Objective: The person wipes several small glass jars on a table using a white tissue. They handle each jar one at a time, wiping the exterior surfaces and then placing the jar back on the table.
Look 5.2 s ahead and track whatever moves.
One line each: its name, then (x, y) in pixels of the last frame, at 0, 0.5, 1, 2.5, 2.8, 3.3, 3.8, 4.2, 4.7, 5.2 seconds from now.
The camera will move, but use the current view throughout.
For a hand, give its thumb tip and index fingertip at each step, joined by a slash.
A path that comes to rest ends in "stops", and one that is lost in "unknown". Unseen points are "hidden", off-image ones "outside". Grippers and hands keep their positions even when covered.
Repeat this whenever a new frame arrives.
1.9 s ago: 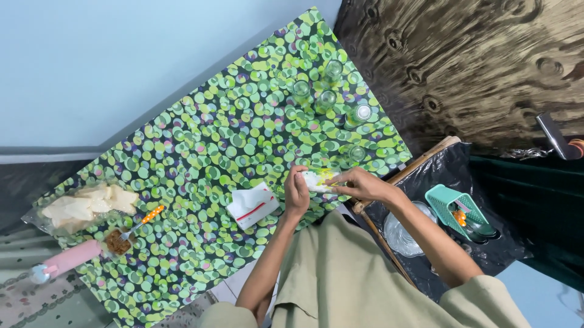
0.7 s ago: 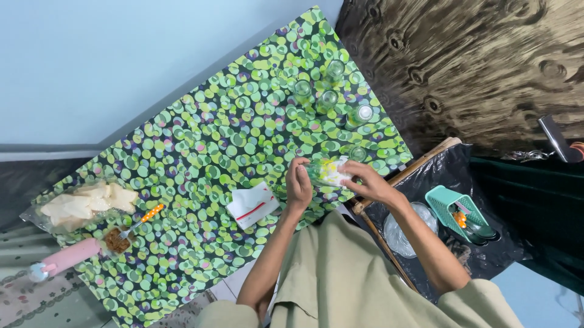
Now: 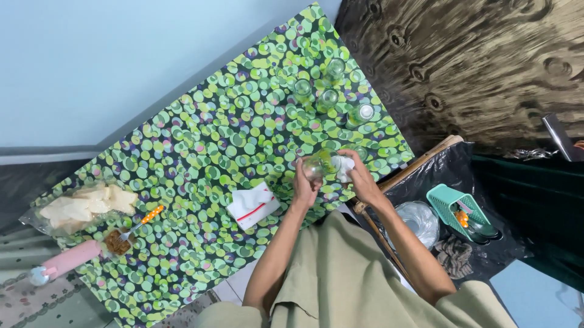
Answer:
crumpled white tissue: (342, 167) (351, 141) (377, 118) hidden (346, 128) (369, 113) (392, 129) (363, 144) (345, 158) (344, 178)
small glass jar with yellow-green print: (319, 166) (338, 147) (337, 130) stops
small glass jar with yellow-green print: (363, 113) (363, 113) (363, 113) (363, 113) (363, 113) (364, 114) (375, 130) (336, 153) (333, 171) (329, 173)
left hand: (300, 159)/(311, 158) (332, 162)/(329, 132) (341, 142)/(330, 118) (322, 139)/(325, 120) (337, 134)/(328, 118) (330, 136)/(330, 120) (379, 138)/(372, 106) (335, 144)/(335, 139) (326, 156)/(328, 146) (331, 164)/(329, 163)
right hand: (349, 171)/(339, 153) (346, 142)/(340, 137) (368, 115)/(365, 118) (331, 141)/(340, 124) (336, 135)/(338, 120) (356, 117)/(365, 98) (368, 134)/(379, 109) (366, 150)/(364, 127) (348, 169)/(340, 160) (349, 188)/(340, 181)

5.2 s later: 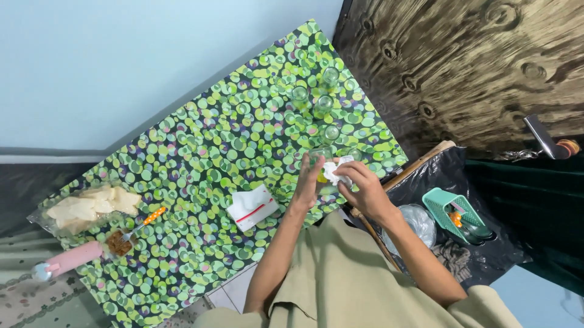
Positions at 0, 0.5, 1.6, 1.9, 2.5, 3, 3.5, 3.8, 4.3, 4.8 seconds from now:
crumpled white tissue: (335, 170) (334, 161) (338, 173) (343, 171) (343, 171) (342, 179) (341, 170) (339, 170) (346, 181) (345, 175)
small glass jar with yellow-green print: (322, 169) (324, 175) (325, 171) (329, 170) (329, 174) (327, 175) (330, 181) (327, 174) (327, 177) (329, 180)
left hand: (323, 156)/(322, 158) (325, 145)/(323, 150) (320, 157)/(321, 153) (332, 156)/(330, 151) (330, 163)/(332, 158) (331, 167)/(331, 160) (332, 164)/(336, 166) (329, 157)/(316, 160) (322, 163)/(322, 159) (334, 166)/(331, 162)
right hand: (340, 180)/(331, 173) (339, 169)/(334, 160) (346, 187)/(334, 166) (350, 179)/(340, 164) (348, 177)/(340, 170) (341, 185)/(337, 177) (342, 176)/(338, 169) (341, 176)/(335, 169) (344, 187)/(341, 181) (345, 179)/(342, 173)

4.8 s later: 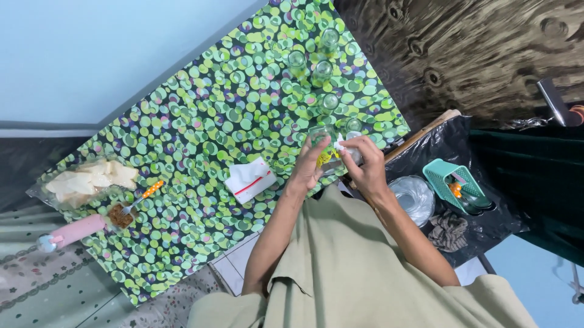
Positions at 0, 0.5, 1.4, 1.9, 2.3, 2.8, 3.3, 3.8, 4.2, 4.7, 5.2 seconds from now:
crumpled white tissue: (343, 145) (342, 145) (336, 166) (330, 147) (339, 145) (338, 156) (326, 158) (321, 159) (324, 163) (323, 160) (319, 162)
small glass jar with yellow-green print: (326, 150) (322, 149) (311, 137) (314, 141) (326, 139) (328, 156) stops
left hand: (331, 136)/(328, 131) (316, 131)/(328, 135) (298, 126)/(311, 123) (305, 132)/(310, 126) (323, 147)/(308, 124) (317, 168)/(318, 140) (318, 170)/(320, 142) (319, 170)/(323, 143) (321, 173)/(325, 148) (318, 169)/(320, 144) (322, 172)/(325, 146)
right hand: (343, 150)/(339, 143) (342, 153)/(341, 147) (335, 166)/(334, 160) (336, 155)/(336, 142) (340, 157)/(338, 152) (354, 163)/(346, 155) (350, 164)/(336, 164) (354, 168)/(325, 166) (357, 171)/(328, 169) (362, 168)/(334, 164) (342, 169)/(321, 169)

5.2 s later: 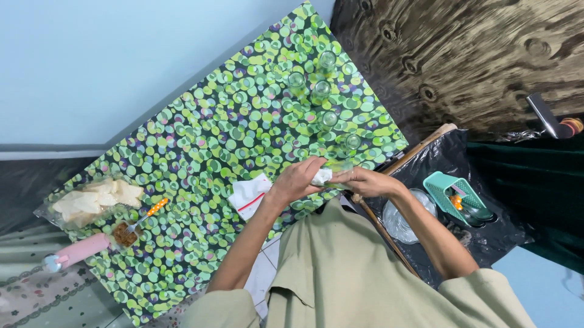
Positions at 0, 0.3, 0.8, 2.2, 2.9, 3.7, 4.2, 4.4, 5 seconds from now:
crumpled white tissue: (321, 177) (327, 172) (328, 173) (322, 172) (322, 178) (333, 175) (332, 174) (329, 175) (359, 142)
small glass jar with yellow-green print: (328, 174) (325, 171) (326, 173) (328, 174) (329, 177) (326, 176) (324, 175) (325, 175) (333, 152)
left hand: (324, 186)/(327, 161) (317, 183)/(316, 158) (322, 185)/(322, 160) (323, 187)/(325, 160) (324, 191)/(327, 165) (318, 187)/(322, 161) (320, 187)/(321, 161) (318, 185)/(320, 161) (326, 168)/(321, 143)
right hand: (344, 183)/(323, 184) (357, 180)/(341, 176) (345, 179)/(337, 178) (341, 182)/(319, 176) (334, 184)/(322, 186) (338, 179)/(343, 187) (338, 176)/(339, 170) (338, 180)/(342, 178) (359, 142)/(350, 136)

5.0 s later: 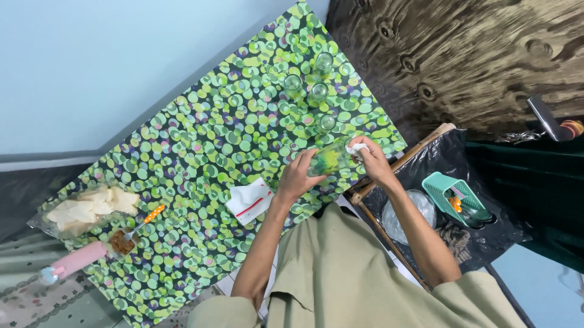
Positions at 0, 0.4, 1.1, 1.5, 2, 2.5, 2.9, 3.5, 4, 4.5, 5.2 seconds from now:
crumpled white tissue: (358, 149) (357, 156) (370, 112) (364, 114) (370, 111) (355, 97) (354, 96) (339, 137) (332, 170) (328, 165) (320, 189)
small glass jar with yellow-green print: (331, 159) (336, 152) (346, 105) stops
small glass jar with yellow-green print: (318, 93) (318, 93) (318, 93) (318, 93) (318, 93) (318, 93) (318, 92) (326, 151) (309, 152) (311, 166) (317, 173)
left hand: (325, 175)/(319, 150) (333, 167)/(327, 144) (346, 116)/(338, 94) (348, 116)/(353, 99) (349, 115)/(352, 93) (326, 98)/(320, 79) (319, 98)/(304, 81) (340, 166)/(323, 138) (292, 147)/(292, 138) (301, 155)/(304, 143) (301, 163)/(309, 147)
right hand: (358, 149)/(348, 143) (343, 159)/(343, 158) (361, 109)/(358, 106) (358, 109)/(356, 101) (363, 105)/(358, 100) (349, 95)/(343, 88) (349, 92)/(349, 95) (325, 148)/(324, 129) (333, 175)/(332, 158) (331, 174)/(327, 161) (323, 190)/(316, 186)

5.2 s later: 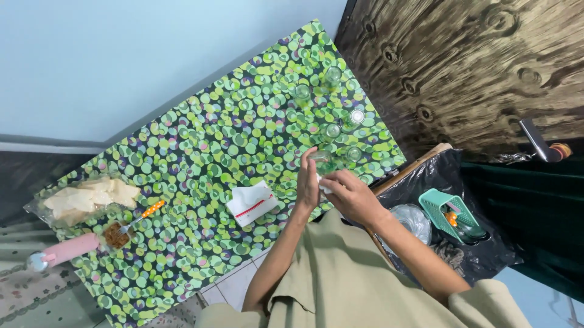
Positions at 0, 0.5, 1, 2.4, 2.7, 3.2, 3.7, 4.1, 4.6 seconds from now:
crumpled white tissue: (324, 186) (326, 166) (336, 159) (337, 172) (343, 167) (337, 180) (345, 160) (345, 157) (339, 172)
small glass jar with yellow-green print: (321, 171) (324, 173) (322, 174) (324, 174) (326, 174) (323, 169) (331, 168) stops
left hand: (309, 158)/(316, 146) (312, 163)/(326, 152) (317, 156)/(321, 151) (333, 159)/(323, 153) (332, 163)/(331, 161) (323, 157)/(318, 153) (329, 160)/(321, 157) (338, 149)/(328, 147) (333, 158)/(335, 153)
right hand: (327, 187)/(321, 182) (328, 170)/(325, 162) (335, 161)/(333, 155) (337, 176)/(336, 170) (338, 166)/(336, 159) (333, 182)/(333, 174) (345, 162)/(345, 157) (343, 161)/(344, 154) (340, 174)/(337, 168)

